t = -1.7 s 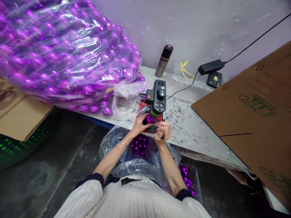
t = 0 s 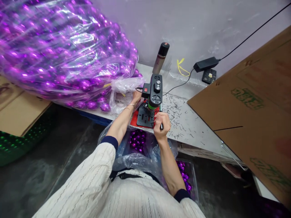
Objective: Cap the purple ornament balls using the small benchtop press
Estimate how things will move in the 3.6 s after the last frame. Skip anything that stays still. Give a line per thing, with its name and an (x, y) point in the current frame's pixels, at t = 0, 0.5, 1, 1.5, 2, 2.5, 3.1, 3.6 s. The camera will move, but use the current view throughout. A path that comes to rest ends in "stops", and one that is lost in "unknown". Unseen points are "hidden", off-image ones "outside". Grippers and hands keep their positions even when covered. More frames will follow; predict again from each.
purple ornament ball: hidden (132, 110) (144, 112) (147, 114) (147, 113) (147, 114) (147, 125) hidden

